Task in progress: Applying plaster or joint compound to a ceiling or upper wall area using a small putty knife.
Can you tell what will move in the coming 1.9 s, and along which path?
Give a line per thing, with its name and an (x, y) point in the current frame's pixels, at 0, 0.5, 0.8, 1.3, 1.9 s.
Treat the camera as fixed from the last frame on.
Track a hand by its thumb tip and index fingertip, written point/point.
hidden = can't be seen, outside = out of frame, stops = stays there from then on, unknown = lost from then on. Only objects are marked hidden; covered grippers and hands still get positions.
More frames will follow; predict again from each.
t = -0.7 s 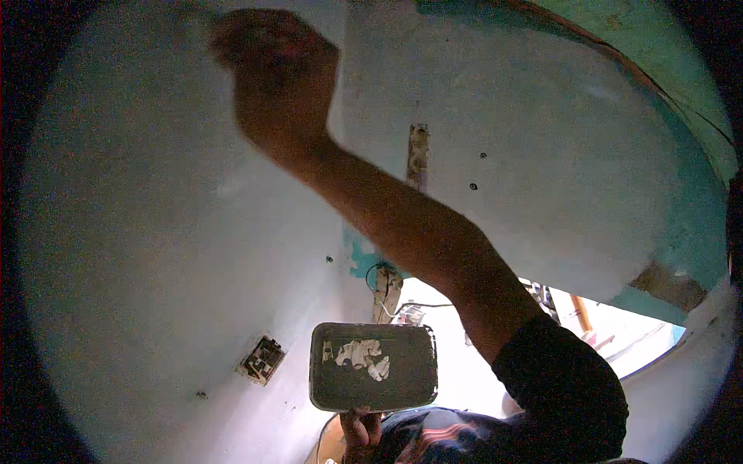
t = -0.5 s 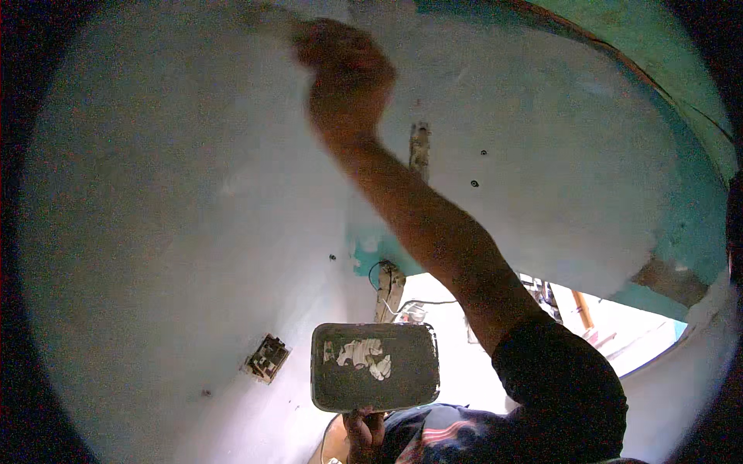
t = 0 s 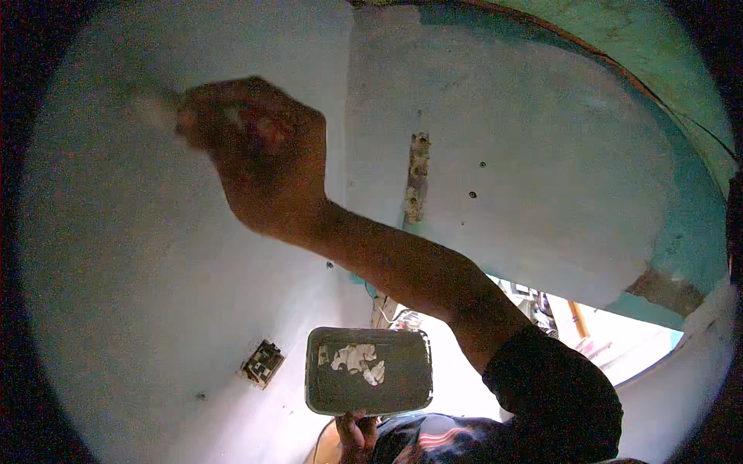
small putty knife: (163, 110) (398, 36) (365, 90) (382, 26) (372, 39)
left hand: (350, 414)/(351, 404) (351, 409)/(350, 402) (356, 405)/(353, 392) (357, 401)/(354, 389) (364, 402)/(358, 393)
right hand: (198, 116)/(197, 102) (408, 72)/(399, 57) (383, 107)/(373, 98) (398, 60)/(382, 48) (387, 75)/(372, 65)

